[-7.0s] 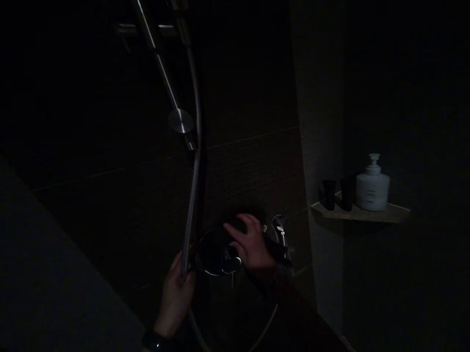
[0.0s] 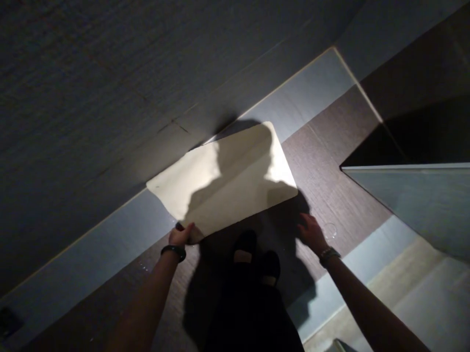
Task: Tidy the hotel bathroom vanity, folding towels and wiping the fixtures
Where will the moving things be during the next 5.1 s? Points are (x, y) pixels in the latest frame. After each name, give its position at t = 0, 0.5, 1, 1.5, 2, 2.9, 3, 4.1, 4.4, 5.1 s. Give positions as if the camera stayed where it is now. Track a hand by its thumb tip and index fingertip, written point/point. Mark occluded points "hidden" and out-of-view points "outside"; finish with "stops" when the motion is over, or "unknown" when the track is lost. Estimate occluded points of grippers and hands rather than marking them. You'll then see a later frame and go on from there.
cream rubber bath mat: (224, 181) (233, 190) (245, 201) (240, 198) (244, 198) (246, 190) stops

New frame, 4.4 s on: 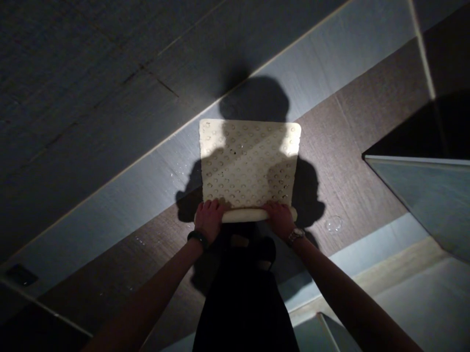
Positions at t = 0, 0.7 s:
left hand: (220, 214)/(223, 210) (227, 208)/(231, 196)
right hand: (267, 217)/(263, 209) (256, 229)/(254, 209)

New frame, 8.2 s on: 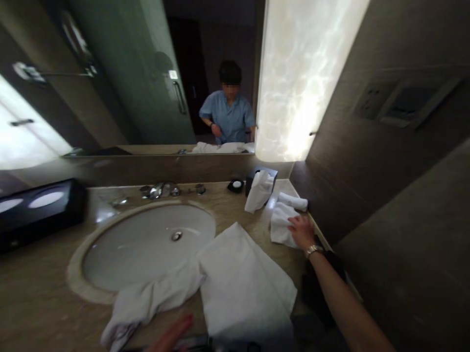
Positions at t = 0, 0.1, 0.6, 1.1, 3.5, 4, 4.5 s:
large white towel with logo: (246, 288) (246, 288) (230, 285) (83, 307) (165, 306) (137, 343) (130, 324)
crumpled white hand towel: (151, 300) (151, 300) (52, 292) outside stops
left hand: (194, 320)/(196, 296) (185, 313)/(186, 287) outside (111, 337)/(145, 299) unknown
right hand: (289, 229)/(286, 223) (288, 228)/(285, 221) (237, 248)/(242, 234) (58, 324)/(79, 287) (273, 339)/(282, 329) (287, 311)/(291, 299) (241, 255)/(240, 250)

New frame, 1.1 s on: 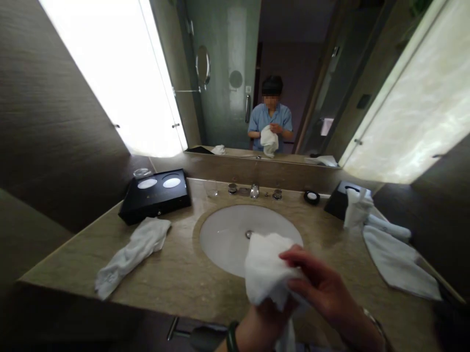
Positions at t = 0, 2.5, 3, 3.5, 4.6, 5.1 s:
large white towel with logo: (270, 274) (256, 294) (258, 319) (255, 300) (258, 307) outside
right hand: (296, 283)/(289, 257) outside (444, 351)/(437, 339) (343, 268)/(335, 261) (391, 337)/(385, 331) outside

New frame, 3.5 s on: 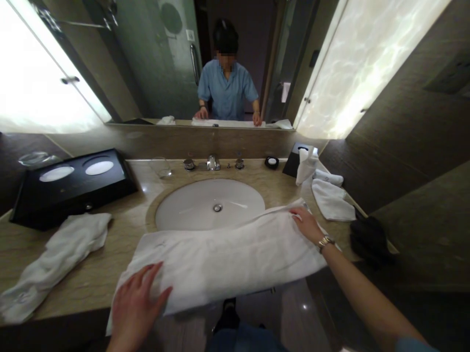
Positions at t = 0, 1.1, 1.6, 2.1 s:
large white towel with logo: (220, 264) (227, 268) (247, 312) outside
right hand: (294, 217)/(289, 214) (323, 255)/(320, 252) (253, 333)/(244, 313) outside

